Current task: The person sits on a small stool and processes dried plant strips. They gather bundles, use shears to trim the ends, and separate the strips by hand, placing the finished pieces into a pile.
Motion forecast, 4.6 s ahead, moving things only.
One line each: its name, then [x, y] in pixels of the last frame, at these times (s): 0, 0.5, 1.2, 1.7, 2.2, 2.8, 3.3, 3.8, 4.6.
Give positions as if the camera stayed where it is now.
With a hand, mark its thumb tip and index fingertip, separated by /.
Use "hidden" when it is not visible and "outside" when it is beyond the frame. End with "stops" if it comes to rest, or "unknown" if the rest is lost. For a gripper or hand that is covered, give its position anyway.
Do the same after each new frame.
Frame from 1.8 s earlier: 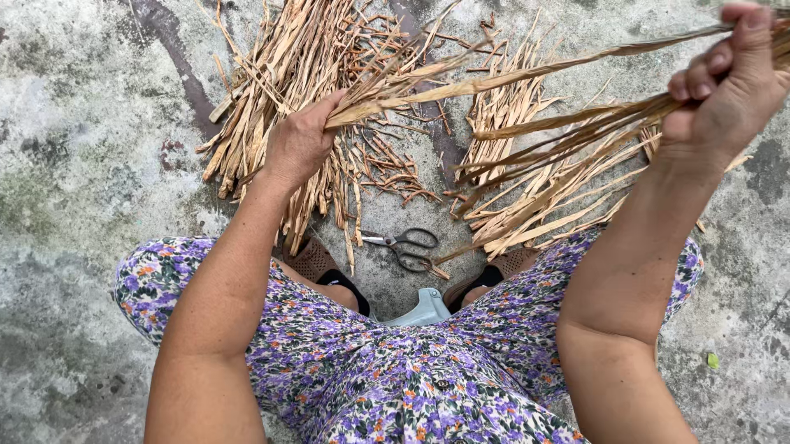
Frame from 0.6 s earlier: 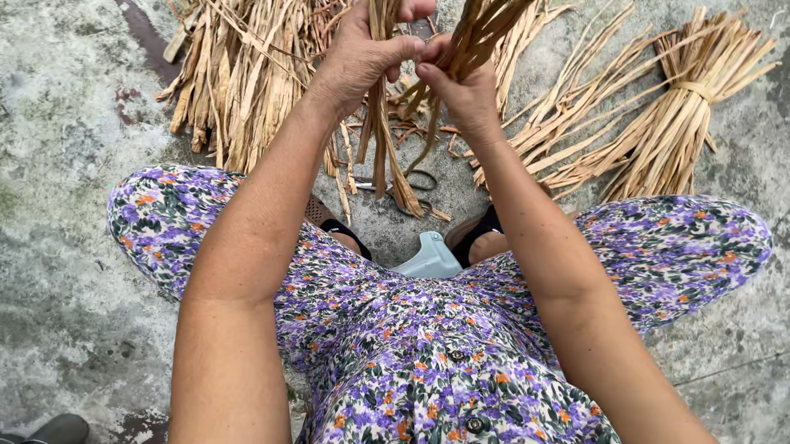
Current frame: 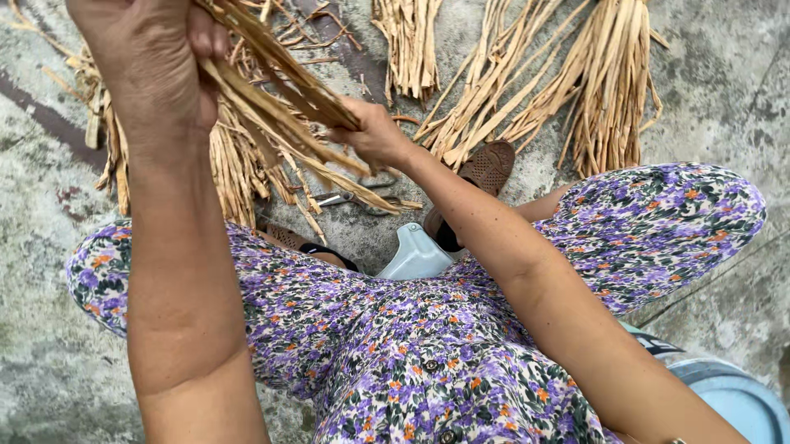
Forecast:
black-handled metal shears: [355, 197] [355, 197] [355, 197] [355, 197] [355, 197] [355, 197] [355, 197] [355, 197] [341, 180]
bunch of long dried strips: [315, 96] [529, 69] [547, 93] stops
bunch of short dried strips: [228, 80] [184, 68] [265, 29] [302, 25] [260, 41] [476, 12] [467, 20] outside outside
left hand: outside outside outside [349, 47]/[354, 51] [298, 56]/[318, 62] [359, 155]/[354, 123] [339, 146]/[335, 130] [132, 51]/[126, 42] [253, 76]/[186, 69]
right hand: [331, 125]/[329, 114] [498, 75]/[516, 71] [392, 96]/[368, 100] [376, 92]/[350, 96] [324, 132]/[322, 101] [468, 63]/[472, 56] [454, 81]/[470, 57] [378, 206]/[375, 174] [392, 201]/[387, 183]

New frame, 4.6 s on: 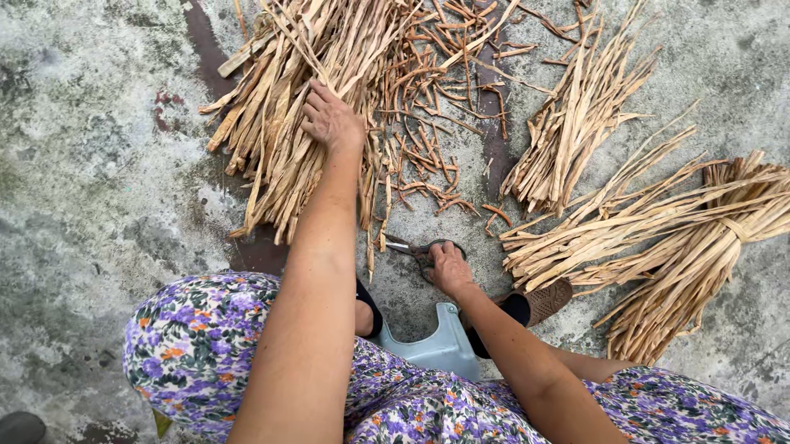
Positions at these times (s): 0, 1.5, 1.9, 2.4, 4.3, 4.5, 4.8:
black-handled metal shears: [421, 253] [425, 263] [434, 272] stops
bunch of dried strips with wispy tips: [311, 111] [299, 84] [309, 101] [309, 104] hidden [403, 36] [498, 127]
left hand: [364, 115]/[310, 84] [308, 108]/[292, 84] [305, 95]/[287, 85] [329, 87]/[315, 89] unknown
right hand: [430, 274]/[432, 255] [438, 266]/[441, 257] [434, 253]/[435, 245] [388, 165]/[389, 138] [411, 95]/[443, 53] [435, 140]/[467, 54] [484, 200]/[492, 129]

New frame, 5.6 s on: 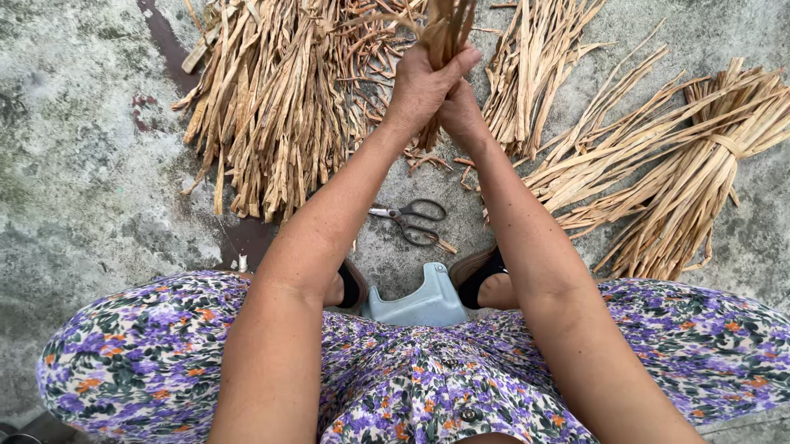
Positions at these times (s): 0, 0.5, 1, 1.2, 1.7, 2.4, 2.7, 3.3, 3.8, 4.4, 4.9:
black-handled metal shears: [405, 218] [405, 218] [405, 218] [405, 218] [405, 218] [405, 218] [405, 218] [406, 231] [450, 184] [564, 117] [551, 127]
bunch of dried strips with wispy tips: [442, 43] [440, 80] [459, 70] [437, 67] [397, 61] [420, 77] [404, 98] [338, 62] [332, 47] [353, 64] [343, 64]
left hand: [472, 60]/[461, 64] [461, 99]/[452, 91] [461, 121]/[454, 108] [441, 115]/[436, 106] [421, 89]/[418, 95] [423, 122]/[417, 110] [393, 146]/[393, 137] [323, 116]/[322, 117] [319, 107]/[316, 108] [330, 126]/[328, 115] [326, 122]/[323, 107]
right hand: [416, 92]/[419, 74] [425, 113]/[418, 108] [453, 56]/[456, 66] [451, 62]/[446, 80] [410, 131]/[403, 143] [447, 78]/[444, 89] [467, 78]/[461, 83] [422, 236]/[417, 222] [448, 200]/[445, 178] [506, 142]/[525, 100] [498, 145]/[507, 112]

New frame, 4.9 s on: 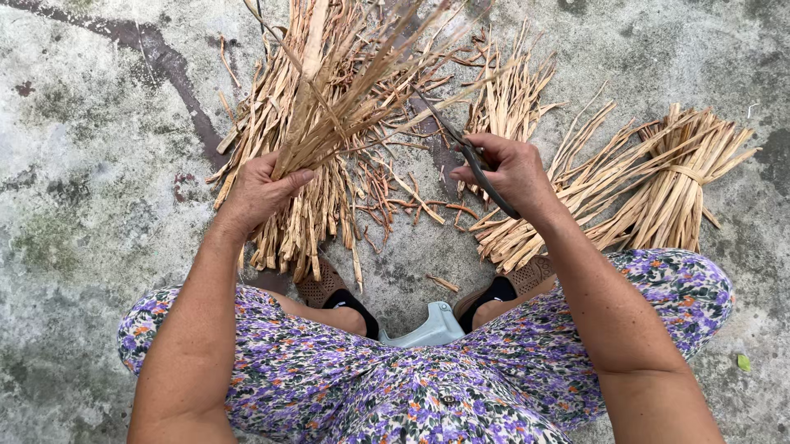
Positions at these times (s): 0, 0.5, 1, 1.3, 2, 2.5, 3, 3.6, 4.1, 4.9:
black-handled metal shears: [467, 150] [490, 128] [482, 127] [480, 122] [469, 118] [452, 111] [451, 106] [463, 108] [446, 110] [467, 90]
bunch of dried strips with wispy tips: [321, 130] [297, 134] [302, 144] [298, 144] [305, 151] [312, 169] [302, 171] [266, 159] [276, 158] [283, 162]
left hand: [310, 175]/[309, 165] [288, 183]/[289, 179] [293, 196]/[292, 193] [288, 196]/[289, 191] [287, 206]/[285, 202] [288, 221]/[290, 209] [276, 222]/[278, 209] [252, 214]/[254, 207] [260, 212]/[259, 203] [263, 210]/[262, 196]
right hand: [455, 176]/[460, 149] [468, 142]/[475, 127] [459, 143]/[466, 124] [457, 141]/[464, 131] [449, 129]/[451, 126] [437, 117]/[442, 123] [434, 117]/[435, 113] [448, 107]/[447, 112] [427, 121]/[431, 121] [449, 97]/[449, 95]

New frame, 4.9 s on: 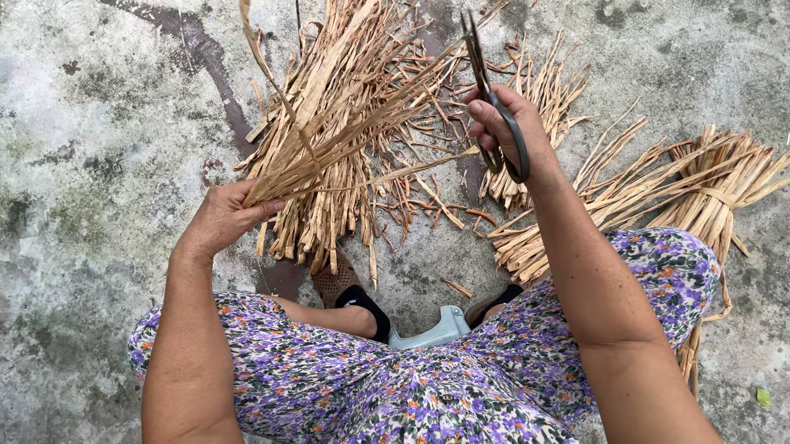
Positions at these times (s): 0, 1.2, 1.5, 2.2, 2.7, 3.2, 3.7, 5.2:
black-handled metal shears: [489, 99] [445, 126] [459, 110] [512, 78] [524, 77] [455, 198] [416, 264] [416, 264]
bunch of dried strips with wispy tips: [302, 160] [305, 158] [304, 160] [307, 165] [314, 195] [285, 129] [349, 139] [409, 114]
left hand: [280, 206]/[280, 192] [285, 196]/[279, 185] [284, 199]/[279, 191] [282, 205]/[282, 197] [279, 228]/[281, 211] [301, 152]/[300, 159] [350, 152]/[354, 161] [410, 134]/[400, 135]
right hand: [471, 105]/[471, 103] [428, 139]/[434, 143] [446, 112]/[445, 115] [489, 74]/[489, 85] [507, 67]/[498, 72] [443, 206]/[452, 208] [424, 198]/[421, 193] [477, 184]/[472, 191]

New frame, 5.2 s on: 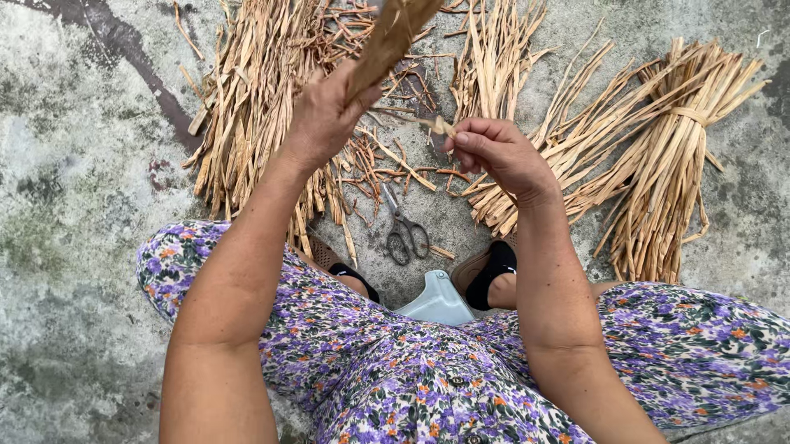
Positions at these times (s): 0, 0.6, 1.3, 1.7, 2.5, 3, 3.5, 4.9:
bunch of dried strips with wispy tips: [373, 62] [349, 68] [402, 84] [407, 101] [371, 97] [369, 100] [323, 93] [466, 111]
few long dried strips: [438, 126] [427, 74] [463, 62] [440, 56] [468, 95] [502, 98] [619, 138] [565, 174]
left hand: [378, 86]/[367, 87] [359, 106]/[355, 86] [379, 132]/[364, 135] [397, 147]/[369, 136] [381, 133]/[378, 140] [373, 136]/[375, 141] [339, 116]/[339, 121] [454, 140]/[447, 120]
right hand: [459, 134]/[454, 143] [497, 90]/[485, 108] [411, 83]/[415, 78] [425, 70]/[430, 61] [481, 74]/[475, 73] [511, 74]/[501, 77] [672, 93]/[657, 94] [424, 199]/[430, 195]

